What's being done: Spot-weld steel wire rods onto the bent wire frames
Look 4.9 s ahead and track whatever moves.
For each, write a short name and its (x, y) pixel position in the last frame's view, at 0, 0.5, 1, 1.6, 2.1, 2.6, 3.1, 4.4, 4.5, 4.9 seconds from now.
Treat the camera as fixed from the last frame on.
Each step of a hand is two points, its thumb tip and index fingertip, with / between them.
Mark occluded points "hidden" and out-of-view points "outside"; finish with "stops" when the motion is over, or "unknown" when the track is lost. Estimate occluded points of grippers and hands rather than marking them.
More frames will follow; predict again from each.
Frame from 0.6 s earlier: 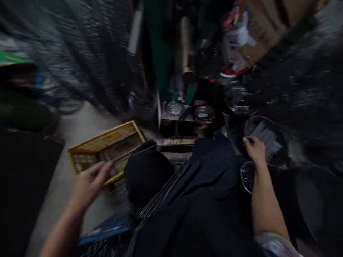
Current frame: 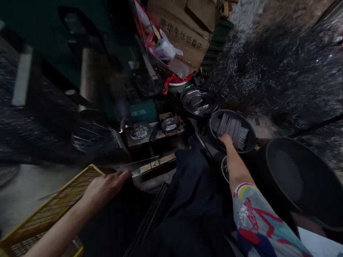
rectangular wire frame: hidden hidden (151, 205) (138, 191) (148, 192) (148, 192) (142, 189) (139, 183) (138, 182) (137, 179)
straight steel rod: hidden hidden (217, 143) (167, 168) (141, 187) (125, 202) (139, 188) (140, 180) (140, 179) (138, 177)
right hand: (218, 138)/(222, 139) (222, 136)/(224, 139) (220, 147)/(219, 143) (184, 212)/(173, 186) (159, 232)/(145, 207) (155, 243)/(139, 216) (160, 233)/(143, 209) (165, 224)/(144, 206) (165, 223)/(143, 205) (160, 223)/(142, 203)

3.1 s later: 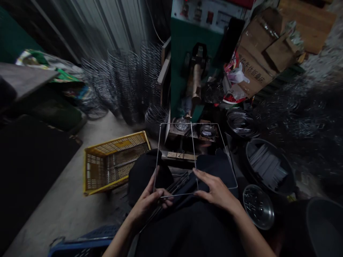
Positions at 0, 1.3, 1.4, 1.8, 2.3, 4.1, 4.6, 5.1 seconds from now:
rectangular wire frame: (194, 158) (194, 153) (194, 152) (193, 150) (189, 108) (194, 153) (197, 148) (201, 144)
straight steel rod: (194, 156) (195, 152) (195, 151) (194, 149) (189, 108) (195, 158) (197, 156) (200, 154)
left hand: (163, 190)/(156, 171) (164, 186)/(156, 168) (164, 186)/(155, 168) (164, 184)/(157, 166) (167, 129)/(160, 117) unknown
right hand: (197, 194)/(193, 170) (200, 191)/(194, 168) (200, 191)/(194, 168) (198, 188)/(193, 166) (196, 131)/(197, 120) (249, 175)/(245, 173) (251, 196)/(251, 196) (267, 193)/(269, 198)

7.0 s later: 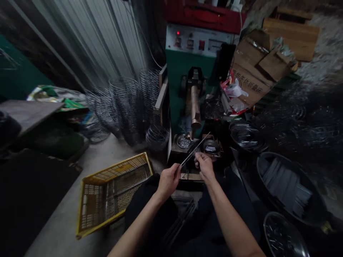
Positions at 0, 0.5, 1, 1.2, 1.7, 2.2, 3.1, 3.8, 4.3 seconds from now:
rectangular wire frame: (193, 152) (191, 146) (191, 144) (192, 143) (187, 146) (193, 142) (193, 147) (110, 176) (125, 185)
short steel pin: (195, 152) (192, 147) (192, 144) (192, 143) (191, 142) (195, 142) hidden hidden hidden
left hand: (181, 168)/(181, 172) (177, 163)/(179, 166) (177, 160)/(178, 164) (178, 158)/(179, 163) (178, 156)/(178, 161) (179, 152)/(179, 158) (177, 157)/(177, 160) (91, 186)/(96, 185) (103, 197)/(108, 199)
right hand: (196, 153)/(196, 157) (192, 148)/(193, 153) (192, 145)/(194, 149) (192, 144)/(194, 149) (192, 143)/(193, 147) (194, 142)/(196, 148) (191, 165)/(194, 170) (189, 199)/(191, 200) (192, 199)/(192, 200)

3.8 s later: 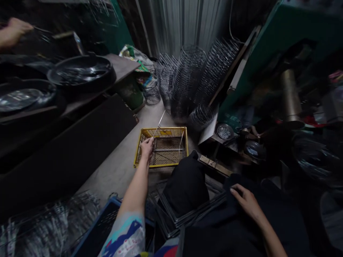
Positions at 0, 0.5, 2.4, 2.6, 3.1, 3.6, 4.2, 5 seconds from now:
rectangular wire frame: (162, 136) (167, 146) hidden hidden hidden (167, 153) stops
rectangular wire frame: hidden hidden (209, 182) (220, 172) (265, 167) (211, 186) (218, 174) (257, 198)
straight steel rod: hidden hidden hidden hidden hidden (335, 211) (326, 215) (242, 189)
left hand: (153, 138)/(155, 138) (154, 149)/(156, 152) (198, 187)/(194, 180) (205, 177)/(208, 170) (240, 182)/(234, 176) (194, 215)/(182, 189) (188, 202)/(178, 178) (217, 209)/(206, 184)
right hand: (231, 189)/(230, 191) (233, 191)/(231, 192) (321, 224)/(333, 238) (316, 222)/(324, 229) (334, 230)/(332, 233) (335, 232)/(332, 219) outside/(335, 237) (251, 241)/(245, 215)

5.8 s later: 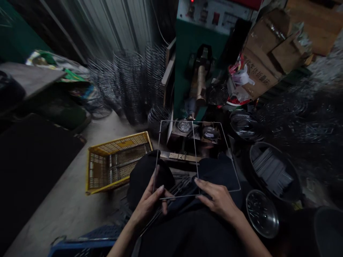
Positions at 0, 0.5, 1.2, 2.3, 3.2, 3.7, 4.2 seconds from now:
rectangular wire frame: (196, 158) (198, 155) (195, 138) (189, 103) (195, 156) (209, 142) (202, 144)
straight steel rod: (196, 156) (198, 154) (195, 138) (188, 101) (198, 162) (215, 151) (206, 150)
left hand: (164, 186)/(156, 170) (167, 184)/(159, 168) (170, 164)/(161, 149) (171, 117)/(163, 108) unknown
right hand: (201, 196)/(194, 180) (203, 194)/(196, 179) (199, 171)/(197, 156) (197, 120)/(198, 112) (247, 175)/(240, 171) (255, 200)/(253, 199) (272, 199)/(270, 201)

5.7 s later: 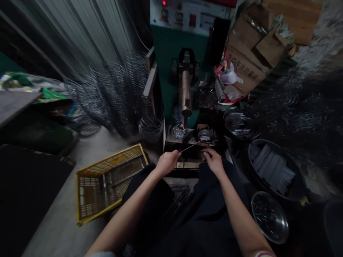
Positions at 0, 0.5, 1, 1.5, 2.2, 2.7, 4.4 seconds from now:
rectangular wire frame: (190, 149) (183, 144) (182, 139) (181, 135) (180, 132) (181, 133) hidden
short steel pin: hidden (186, 144) (184, 139) (184, 134) (184, 132) (185, 131) hidden
left hand: (180, 155)/(177, 160) (169, 160)/(170, 165) (168, 157)/(169, 162) (168, 153)/(169, 159) (168, 148)/(168, 155) (168, 146)/(167, 154) unknown
right hand: (204, 153)/(202, 152) (186, 143)/(187, 147) (185, 139)/(185, 142) (184, 136)/(185, 139) (184, 132)/(185, 135) (185, 132)/(186, 136) (199, 183)/(202, 182)

